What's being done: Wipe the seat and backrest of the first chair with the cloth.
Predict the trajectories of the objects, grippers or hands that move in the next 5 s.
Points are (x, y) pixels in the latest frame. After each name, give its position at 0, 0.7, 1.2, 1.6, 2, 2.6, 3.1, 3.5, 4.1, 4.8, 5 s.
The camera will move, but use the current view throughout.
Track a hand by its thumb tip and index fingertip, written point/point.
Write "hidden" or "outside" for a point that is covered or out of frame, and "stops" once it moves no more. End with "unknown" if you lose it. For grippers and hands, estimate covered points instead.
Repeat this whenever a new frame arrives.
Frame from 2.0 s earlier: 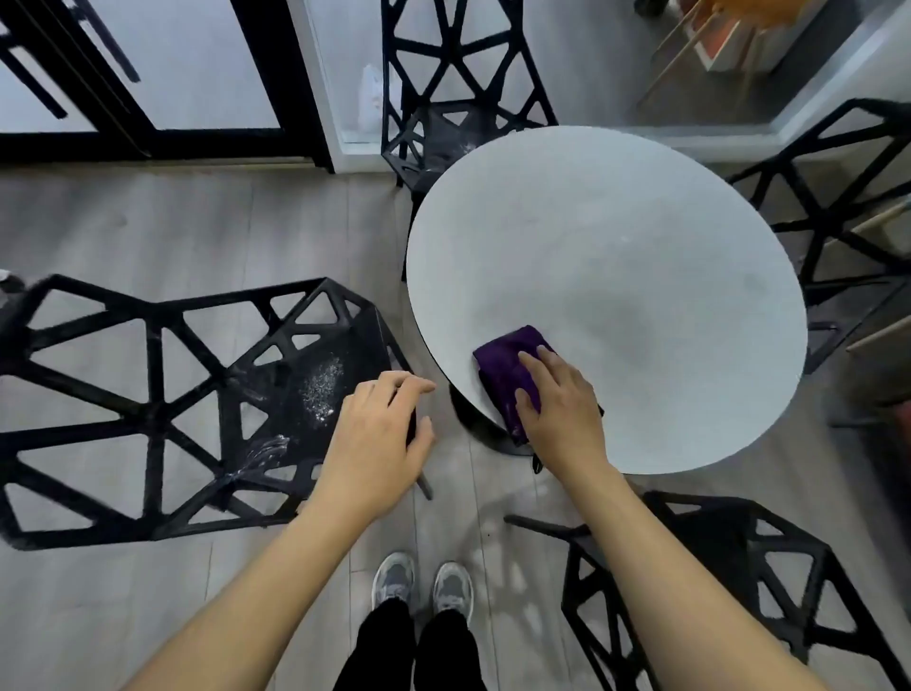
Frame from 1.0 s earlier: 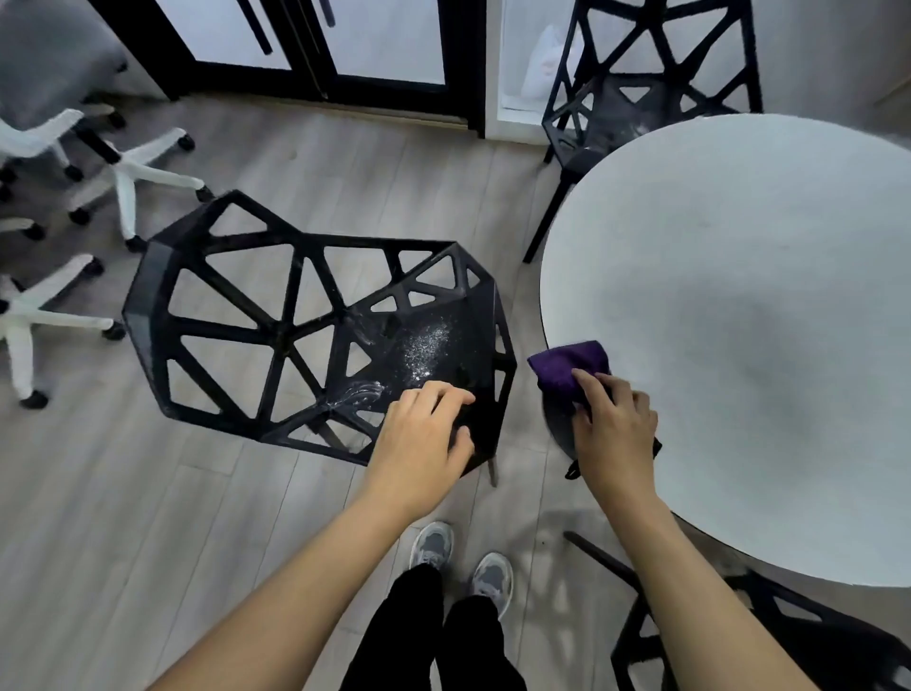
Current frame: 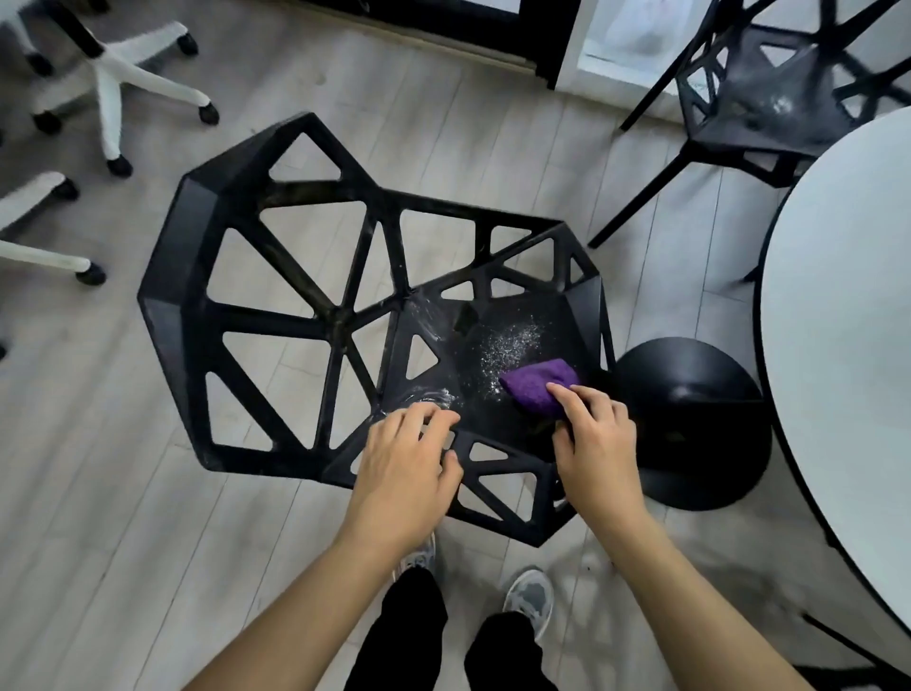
purple cloth: (538, 385) (540, 304) (525, 300) (524, 310) (484, 366) (487, 376) (472, 350) (463, 414) (425, 402) (403, 405) (437, 410)
left hand: (443, 454)/(450, 423) (470, 438)/(470, 410) (442, 414)/(440, 393) (493, 437)/(499, 413) (476, 453)/(494, 415) (484, 454)/(493, 414) (452, 467)/(444, 432) (430, 469)/(407, 442) (389, 443)/(360, 397) (395, 436)/(364, 393) (393, 436)/(361, 395)
right hand: (566, 431)/(557, 388) (556, 333)/(553, 302) (542, 328)/(537, 298) (533, 338)/(526, 299) (498, 392)/(483, 357) (508, 403)/(486, 369) (486, 376)/(472, 343) (490, 438)/(466, 405) (454, 419)/(426, 391) (412, 424)/(389, 402) (460, 432)/(434, 407)

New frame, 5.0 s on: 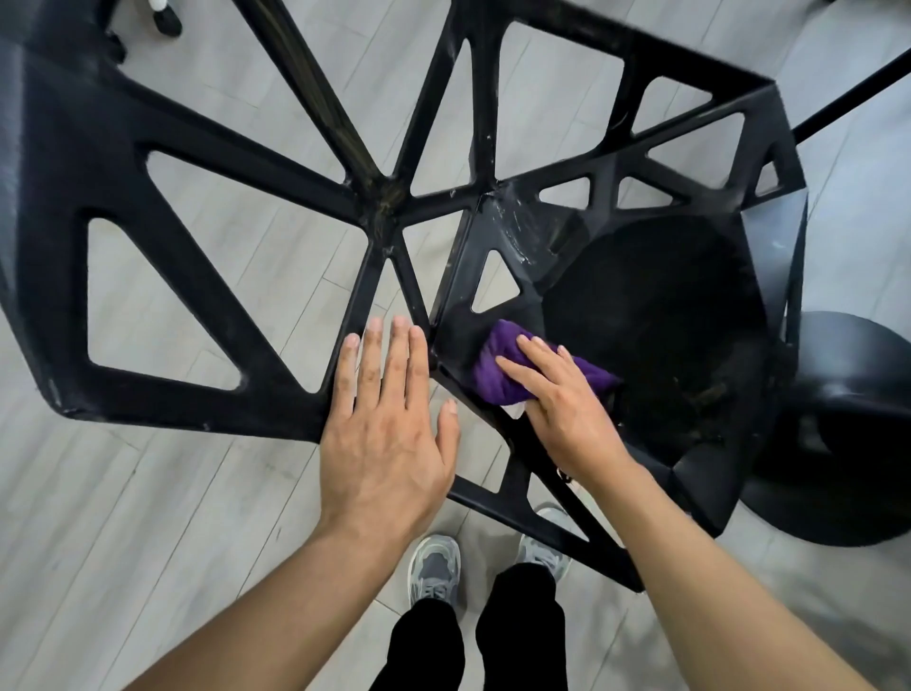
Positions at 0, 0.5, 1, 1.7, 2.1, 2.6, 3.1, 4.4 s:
purple cloth: (510, 363) (531, 218) (515, 213) (648, 336) (704, 282) (764, 221) (800, 109) (712, 281)
left hand: (446, 396)/(404, 322) (482, 375)/(454, 319) (467, 413)/(435, 349) (591, 388)/(576, 337) (620, 350)/(620, 282) (624, 364)/(621, 281) (627, 362)/(621, 280) (612, 379)/(608, 288)
right hand: (538, 399)/(507, 358) (544, 265)/(541, 207) (513, 257)/(514, 200) (670, 370)/(656, 313) (704, 345)/(705, 286) (753, 276)/(779, 218) (764, 160)/(803, 91) (717, 337)/(717, 274)

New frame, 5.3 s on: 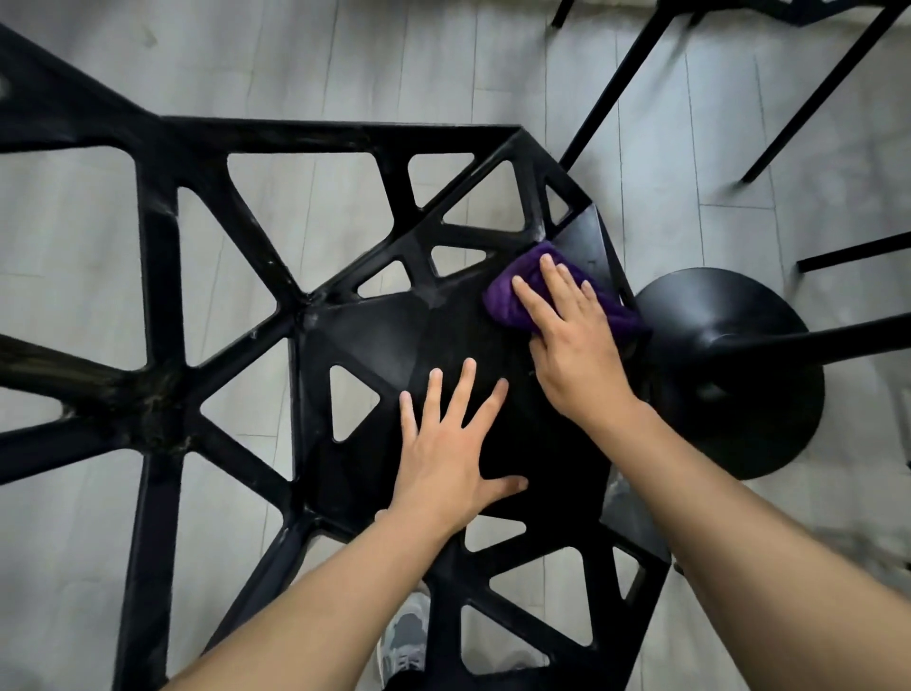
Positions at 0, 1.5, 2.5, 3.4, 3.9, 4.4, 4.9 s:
purple cloth: (532, 289) (643, 351) (559, 420) (441, 503) (342, 483) (313, 535) (245, 557)
left hand: (520, 474)/(500, 374) (540, 463)/(543, 400) (373, 542)/(399, 456) (305, 677)/(271, 612) outside/(253, 618) outside/(172, 611) outside
right hand: (530, 333)/(512, 275) (645, 389)/(653, 334) (579, 473)/(545, 421) (459, 537)/(425, 490) (340, 517)/(311, 476) (328, 561)/(297, 520) (281, 574)/(235, 530)

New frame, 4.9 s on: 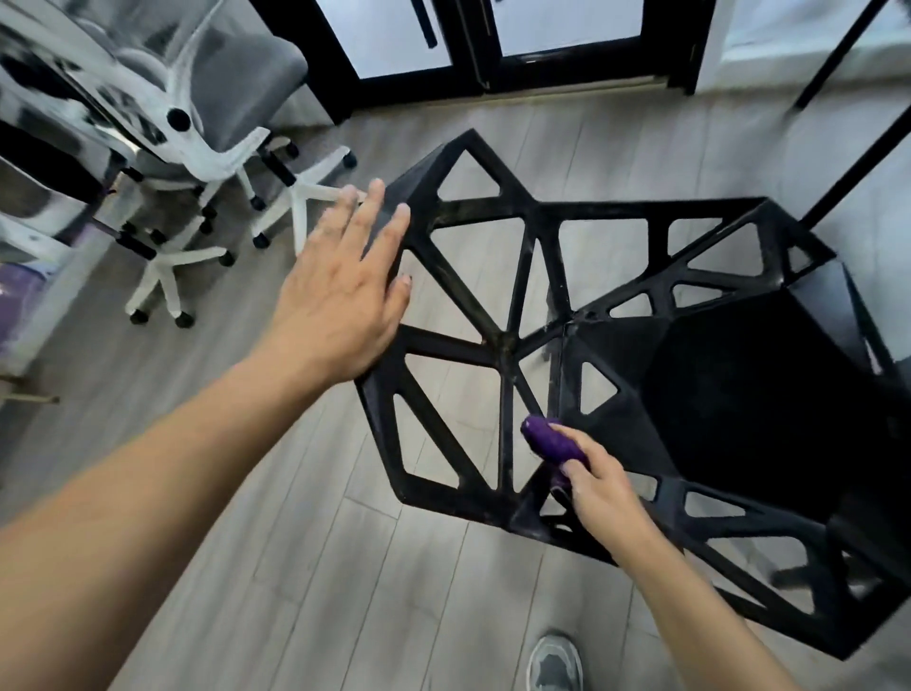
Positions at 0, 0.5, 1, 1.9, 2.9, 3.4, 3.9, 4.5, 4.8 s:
purple cloth: (551, 445) (506, 348) (424, 232) (479, 185) (425, 138) (523, 233) (521, 253) (560, 256) (561, 278)
left hand: (404, 273)/(393, 210) (416, 235)/(413, 171) (386, 202)/(387, 155) (391, 196)/(384, 144) (393, 207)/(383, 156) (406, 214)/(392, 158) (418, 215)/(403, 157) (472, 157)/(473, 107) (471, 155)/(475, 107)
right hand: (570, 461)/(548, 427) (502, 360)/(508, 327) (430, 287)/(430, 227) (486, 230)/(485, 173) (444, 188)/(446, 128) (522, 277)/(525, 224) (519, 291)/(527, 250) (563, 298)/(573, 253) (565, 317)/(565, 267)

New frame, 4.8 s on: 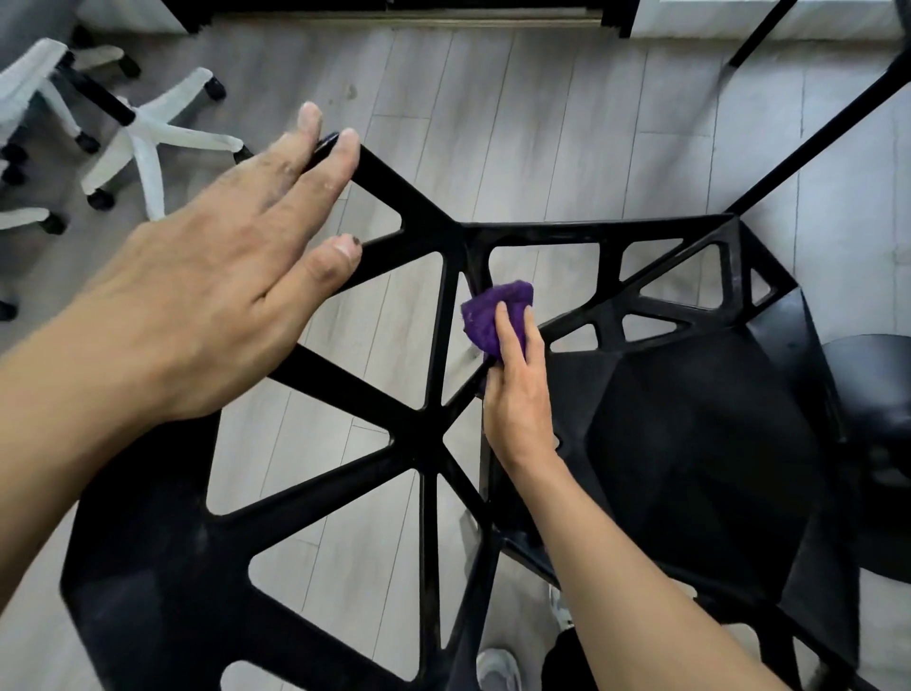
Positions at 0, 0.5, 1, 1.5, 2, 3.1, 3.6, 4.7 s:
purple cloth: (495, 318) (508, 370) (456, 421) (257, 532) (349, 501) (505, 422) (435, 433) outside
left hand: (335, 224)/(343, 108) (286, 239)/(280, 132) (135, 428)/(129, 302) (67, 436)/(123, 302) (130, 447)/(141, 302) (256, 422)/(233, 312) (128, 552)/(112, 413) outside/(54, 494)
right hand: (501, 368)/(501, 305) (512, 400)/(511, 361) (461, 461)/(454, 408) (296, 618)/(240, 530) (380, 565)/(350, 491) (518, 480)/(501, 428) (442, 480)/(425, 419) outside

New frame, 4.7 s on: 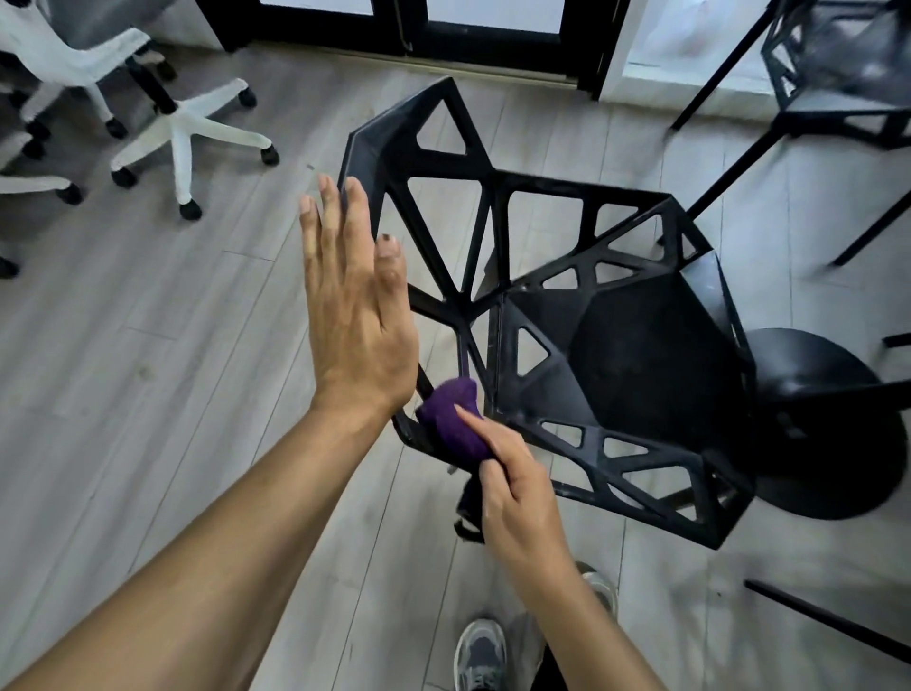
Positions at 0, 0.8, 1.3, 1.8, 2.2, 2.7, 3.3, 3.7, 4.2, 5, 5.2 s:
purple cloth: (451, 419) (519, 434) (498, 338) (502, 322) (511, 361) (555, 387) (507, 415) (501, 445) (497, 446) (520, 378) (501, 333)
left hand: (379, 240)/(344, 184) (522, 343)/(491, 269) (551, 419)/(505, 380) (555, 410)/(501, 382) (559, 415)/(515, 382) (525, 527)/(512, 456) (440, 360)/(418, 293) (441, 355)/(414, 289) (446, 353)/(412, 289) (542, 445)/(514, 383) (540, 457)/(510, 401)
right hand: (486, 453)/(449, 401) (539, 450)/(514, 424) (515, 360)/(491, 351) (500, 339)/(491, 335) (526, 398)/(495, 371) (570, 412)/(549, 385) (535, 421)/(506, 410) (530, 460)/(493, 442) (526, 453)/(488, 444) (539, 391)/(520, 366) (522, 352)/(502, 328)

